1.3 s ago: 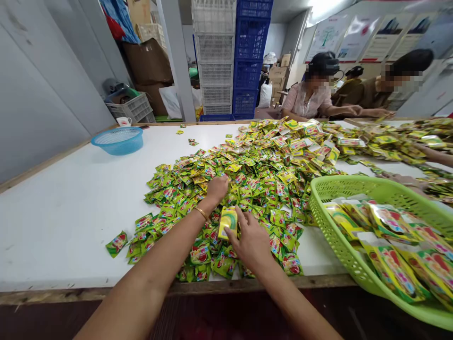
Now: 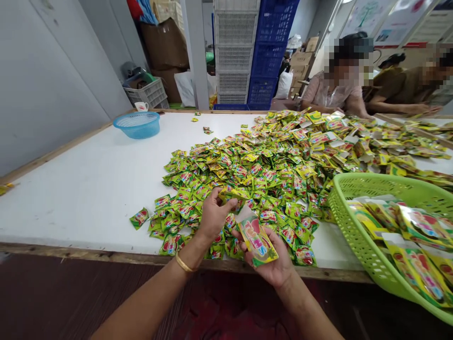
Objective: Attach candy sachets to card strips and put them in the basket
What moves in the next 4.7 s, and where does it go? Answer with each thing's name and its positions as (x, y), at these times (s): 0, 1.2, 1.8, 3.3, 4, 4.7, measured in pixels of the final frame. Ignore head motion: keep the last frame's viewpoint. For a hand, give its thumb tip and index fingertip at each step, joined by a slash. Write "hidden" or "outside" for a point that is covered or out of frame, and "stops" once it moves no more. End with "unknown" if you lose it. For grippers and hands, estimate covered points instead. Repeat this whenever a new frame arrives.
yellow watermelon candy card: (256, 238) (250, 230) (250, 231) (242, 237) (253, 234) (417, 202)
small yellow candy sachet: (234, 194) (235, 207) (238, 211) (234, 216) hidden hidden
left hand: (237, 202)/(231, 197) (244, 212)/(233, 211) (241, 214)/(231, 222) (236, 223)/(230, 228) (249, 232)/(257, 239) (217, 217)/(222, 216)
right hand: (257, 226)/(244, 226) (243, 240)/(249, 207) (245, 233)/(250, 208) (240, 240)/(241, 216) (249, 237)/(256, 212) (392, 199)/(452, 175)

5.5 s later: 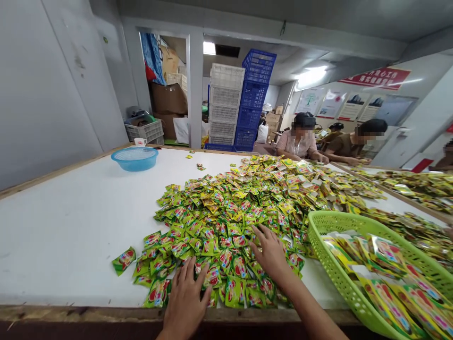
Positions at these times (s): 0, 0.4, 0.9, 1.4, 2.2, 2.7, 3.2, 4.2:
yellow watermelon candy card: hidden hidden hidden hidden (268, 206) (275, 216) (283, 226) (263, 274)
bunch of yellow candy cards: hidden hidden (238, 178) (240, 184) (254, 233) (257, 238) stops
small yellow candy sachet: hidden hidden hidden hidden hidden (218, 185) (208, 220) hidden
left hand: (203, 284)/(207, 266) (207, 220)/(209, 214) (226, 165)/(224, 165) unknown
right hand: (252, 240)/(251, 226) (245, 186)/(247, 180) (252, 165)/(255, 169) (241, 168)/(240, 171) (268, 214)/(270, 208) unknown

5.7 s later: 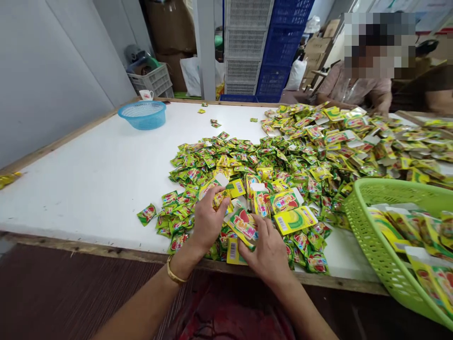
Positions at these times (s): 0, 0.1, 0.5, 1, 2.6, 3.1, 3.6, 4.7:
yellow watermelon candy card: (242, 227) (242, 228) (246, 235) (246, 236) hidden hidden hidden hidden
yellow watermelon candy card: (230, 208) (230, 208) (230, 208) (230, 208) (230, 208) (230, 208) (229, 213) (237, 226)
small yellow candy sachet: (220, 198) (226, 203) (234, 217) hidden hidden hidden hidden hidden
small yellow candy sachet: hidden hidden hidden hidden hidden hidden (216, 172) (207, 185)
left hand: (227, 197)/(225, 189) (233, 204)/(233, 197) (239, 215)/(243, 214) (242, 219)/(239, 232) (217, 201)/(222, 198) (202, 223)/(206, 218) (217, 175)/(214, 178) (215, 193)/(210, 197)

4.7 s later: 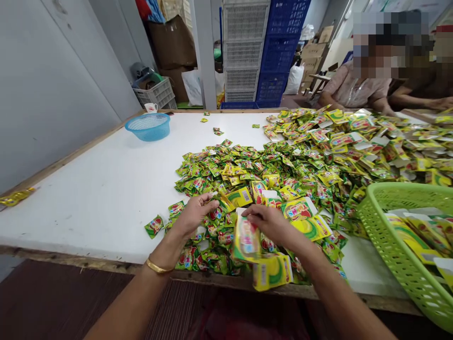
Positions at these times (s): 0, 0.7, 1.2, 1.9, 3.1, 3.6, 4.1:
yellow watermelon candy card: (246, 238) (234, 252) (249, 249) (250, 246) (256, 247) stops
small yellow candy sachet: (214, 196) (215, 227) (226, 216) (227, 228) (245, 217) (246, 217) (247, 220)
left hand: (223, 204)/(218, 208) (223, 226)/(222, 229) (230, 218)/(231, 218) (234, 232)/(238, 232) (241, 230)/(253, 216) (245, 221)/(250, 218) (248, 226)/(251, 228)
right hand: (249, 216)/(242, 217) (234, 256)/(237, 235) (254, 242)/(244, 228) (250, 251)/(245, 224) (252, 251)/(252, 226) (251, 249)/(251, 224) (253, 250)/(255, 223)

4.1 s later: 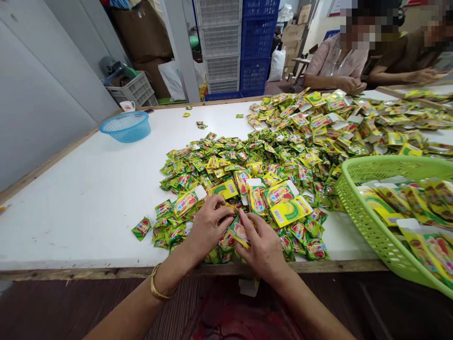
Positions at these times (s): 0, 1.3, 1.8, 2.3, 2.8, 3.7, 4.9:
yellow watermelon candy card: (239, 231) (245, 238) (259, 234) (312, 222) (393, 202) stops
yellow watermelon candy card: (223, 191) (223, 191) (223, 191) (223, 191) (217, 195) (237, 224) (234, 235)
small yellow candy sachet: hidden hidden hidden (223, 158) (208, 192) (211, 198) (223, 203)
left hand: (231, 215)/(234, 216) (242, 231)/(244, 242) (259, 226)/(265, 230) (224, 168)/(226, 162) (211, 198)/(210, 206) (209, 198)/(204, 202) (224, 208)/(227, 206)
right hand: (239, 237)/(238, 211) (244, 241)/(244, 217) (262, 236)/(268, 213) (322, 207)/(334, 179) (232, 201)/(217, 193) (244, 219)/(232, 218) (238, 225)/(225, 224)

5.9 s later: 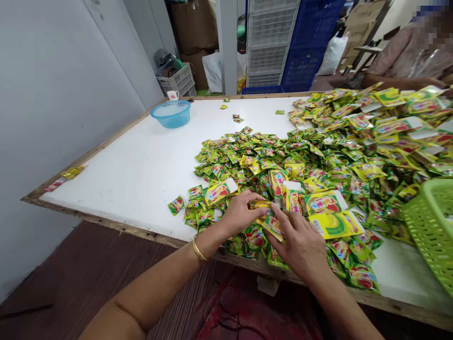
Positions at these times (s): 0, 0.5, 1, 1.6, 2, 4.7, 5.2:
yellow watermelon candy card: (268, 284) (268, 284) (268, 284) (278, 289) (284, 293) hidden hidden
yellow watermelon candy card: (271, 224) (271, 231) (279, 224) outside outside hidden hidden
left hand: (267, 208)/(267, 204) (265, 217)/(265, 222) (269, 215)/(272, 206) (285, 307)/(293, 311) (291, 292)/(304, 299) unknown
right hand: (269, 228)/(271, 204) (265, 234)/(272, 208) (269, 232)/(280, 207) (443, 232)/outside (381, 255)/(393, 226) unknown

